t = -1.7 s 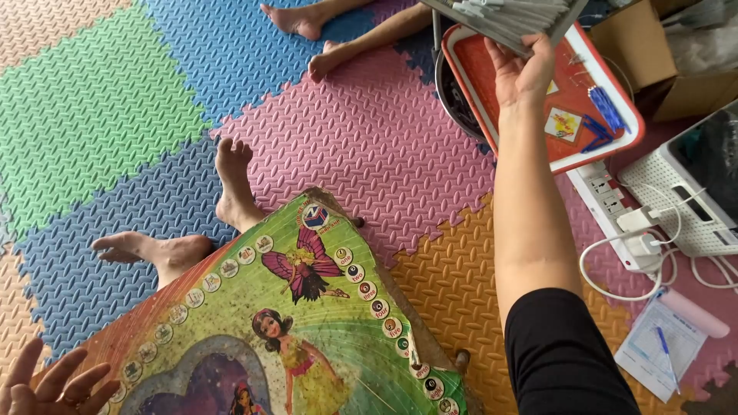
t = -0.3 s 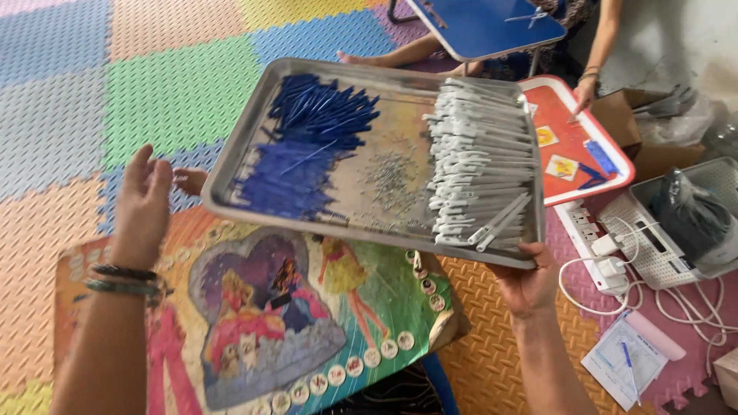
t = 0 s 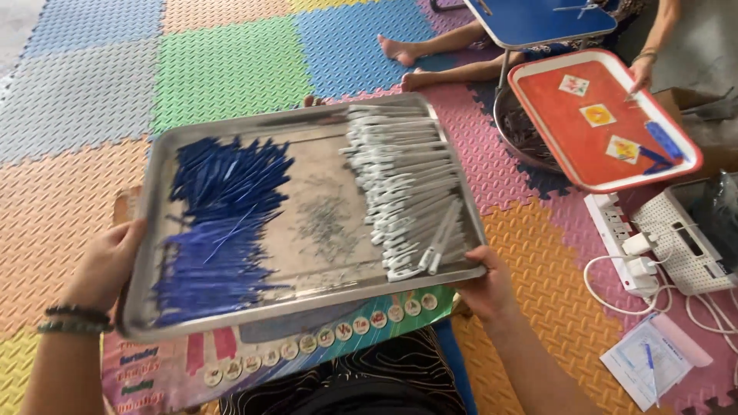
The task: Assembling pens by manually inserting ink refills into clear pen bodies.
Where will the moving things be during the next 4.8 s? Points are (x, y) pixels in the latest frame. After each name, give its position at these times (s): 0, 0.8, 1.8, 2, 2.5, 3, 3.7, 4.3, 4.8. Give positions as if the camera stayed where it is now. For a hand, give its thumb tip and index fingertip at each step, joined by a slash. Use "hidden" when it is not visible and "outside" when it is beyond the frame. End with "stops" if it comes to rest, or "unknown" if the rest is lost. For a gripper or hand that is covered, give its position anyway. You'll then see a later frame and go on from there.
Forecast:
metal tray of pen parts: (302, 210) (281, 249) (288, 292) (312, 299) (320, 293) (300, 290) (274, 261) (279, 283) (279, 283)
left hand: (140, 225)/(153, 242) (167, 327)/(168, 330) (219, 394)/(246, 383) (174, 340)/(184, 314) (210, 336)/(229, 313) (244, 358)/(238, 337) (303, 354)/(296, 349) (205, 356)/(208, 342) (208, 349)/(209, 335)
right hand: (472, 256)/(453, 234) (457, 186)/(454, 173) (413, 360)/(410, 338) (458, 320)/(460, 287) (483, 284)/(504, 250) (454, 283)/(462, 238) (397, 153)/(396, 137) (292, 274)/(293, 268) (290, 275)/(285, 274)

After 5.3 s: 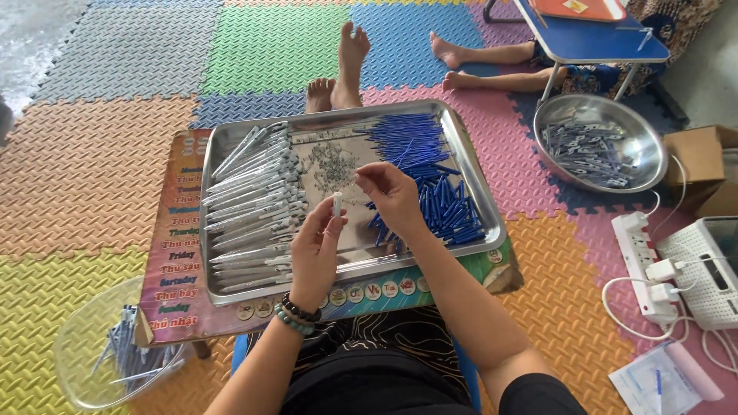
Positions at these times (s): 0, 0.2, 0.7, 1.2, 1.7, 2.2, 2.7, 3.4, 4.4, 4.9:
clear pen body with white clip: (336, 214) (337, 219) (346, 218) (348, 216) (348, 217) (348, 220) (336, 219) (341, 222) (355, 228) (354, 228)
thin blue ink refill: hidden hidden hidden hidden hidden hidden hidden (407, 159) (367, 169) (356, 184)
left hand: (335, 220)/(333, 199) (340, 225)/(335, 203) (344, 227)/(346, 207) (346, 228)/(347, 208) (346, 229)/(347, 208) (347, 226)/(349, 207) (332, 216)/(335, 197) (336, 218)/(340, 200) (355, 231)/(359, 209) (353, 228)/(355, 205)
right hand: (358, 181)/(357, 172) (364, 178)/(360, 170) (359, 185)/(356, 177) (361, 184)/(359, 176) (362, 183)/(360, 175) (359, 185)/(355, 182) (399, 174)/(413, 179) (425, 132)/(419, 133) (382, 135)/(375, 126) (363, 160)/(348, 157)

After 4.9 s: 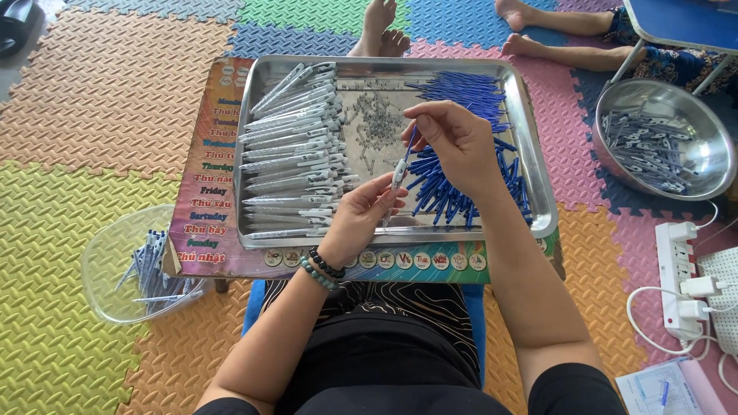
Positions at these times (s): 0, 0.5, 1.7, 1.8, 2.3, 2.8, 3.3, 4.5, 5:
dark blue pen plunger: hidden hidden (419, 149) (418, 151) (414, 148) (412, 156) (412, 152) (412, 161) (413, 163)
right hand: (421, 119)/(406, 114) (452, 140)/(446, 140) (430, 137)/(423, 137) (423, 136)/(419, 130) (424, 139)/(408, 126) (417, 145)/(412, 134) (414, 152)/(408, 141) (415, 153)/(409, 154) (419, 155)/(411, 157)

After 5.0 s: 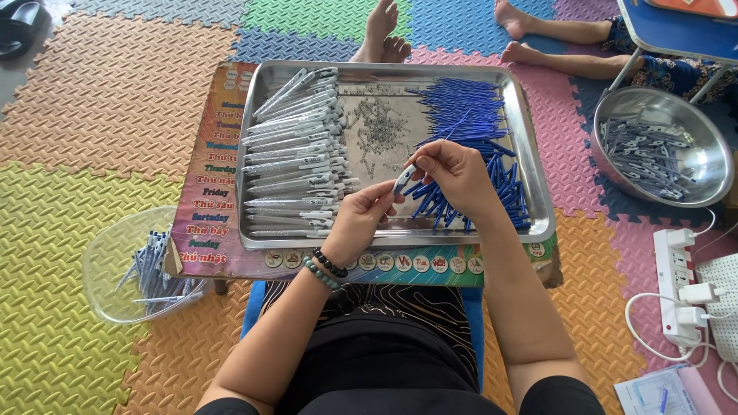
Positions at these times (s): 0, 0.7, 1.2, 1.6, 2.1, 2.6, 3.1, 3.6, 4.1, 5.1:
metal tray of pen parts: (391, 153) (391, 153) (391, 153) (391, 153) (391, 153) (391, 153) (393, 159) (395, 188) (390, 192) (390, 192)
clear pen body with white clip: (393, 193) (387, 185) (182, 160) (119, 242) hidden hidden hidden hidden hidden hidden
clear pen body with white clip: hidden hidden hidden hidden hidden hidden (360, 224) (352, 263) (392, 257) (408, 242)
dark blue pen plunger: (414, 166) (402, 153) (174, 122) (124, 211) hidden hidden hidden hidden hidden hidden
left hand: (391, 197)/(397, 179) (385, 193)/(388, 173) (192, 185)/(170, 155) (119, 254)/(104, 237) (288, 207)/(304, 196) (295, 198)/(303, 191) (351, 228)/(366, 217) (347, 270)/(359, 257) (379, 259)/(400, 245) (410, 250)/(417, 227)
right hand: (420, 157)/(412, 159) (439, 150)/(438, 146) (401, 179)/(396, 173) (407, 181)/(400, 171) (412, 172)/(408, 162) (407, 171)/(404, 163) (398, 196)/(394, 189) (396, 236)/(395, 225) (432, 218)/(439, 199) (435, 218)/(433, 213)

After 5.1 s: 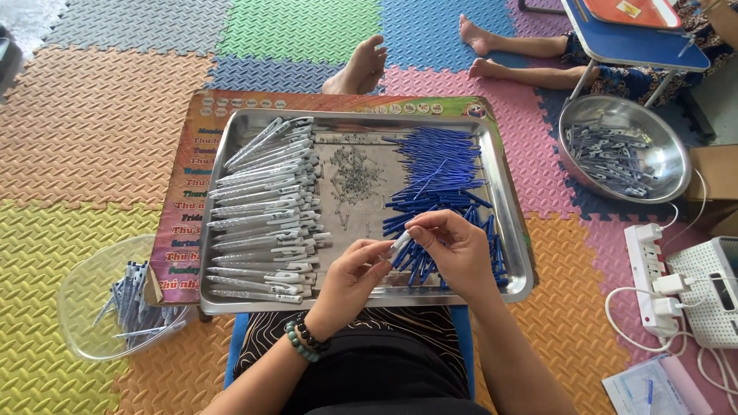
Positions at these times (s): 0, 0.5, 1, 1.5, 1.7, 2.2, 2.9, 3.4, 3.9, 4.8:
clear pen body with white clip: (387, 255) (378, 246) (375, 244) (373, 242) (374, 243) (379, 246) (370, 243) (373, 251) stops
thin blue ink refill: hidden hidden (426, 169) (418, 193) (419, 196) (403, 204) hidden hidden hidden hidden
dark blue pen plunger: hidden hidden hidden hidden hidden hidden hidden (405, 202) (402, 205) (389, 195)
left hand: (390, 263)/(395, 240) (375, 252)/(381, 230) (372, 249)/(379, 228) (372, 247)/(380, 228) (373, 248)/(380, 228) (377, 251)/(386, 231) (369, 247)/(378, 229) (371, 248)/(379, 228) (376, 253)/(382, 230) (373, 254)/(378, 232)
right hand: (411, 230)/(409, 225) (427, 169)/(440, 164) (441, 169)/(441, 165) (446, 175)/(440, 171) (446, 177)/(440, 173) (418, 177)/(401, 178) (433, 212)/(432, 208) (420, 206)/(412, 201) (412, 204)/(407, 200) (388, 187)/(392, 171)

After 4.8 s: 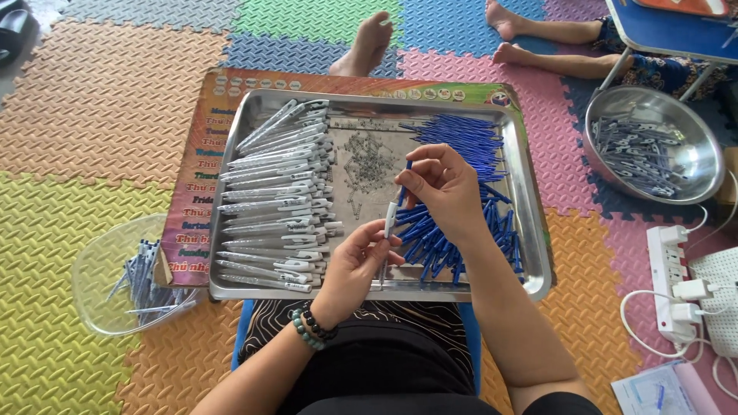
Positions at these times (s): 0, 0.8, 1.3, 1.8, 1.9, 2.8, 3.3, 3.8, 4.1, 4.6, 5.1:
dark blue pen plunger: (405, 182) (400, 192) (396, 201) (389, 199) (388, 199) (394, 203) (397, 203) (396, 197) (397, 195) (388, 200) (387, 198)
left hand: (385, 241)/(390, 220) (384, 240)/(391, 220) (382, 240)/(390, 218) (380, 237)/(387, 215) (379, 237)/(387, 215) (383, 239)/(391, 218) (386, 240)/(393, 218) (384, 238)/(391, 217) (383, 237)/(391, 216) (376, 228)/(389, 216) (372, 224)/(387, 211)
right hand: (404, 174)/(408, 157) (404, 175)/(402, 167) (398, 183)/(399, 177) (392, 191)/(388, 190) (392, 192)/(386, 191) (395, 195)/(394, 196) (397, 194)/(397, 194) (398, 188)/(394, 190) (399, 186)/(395, 189) (395, 188)/(387, 191) (398, 186)/(389, 186)

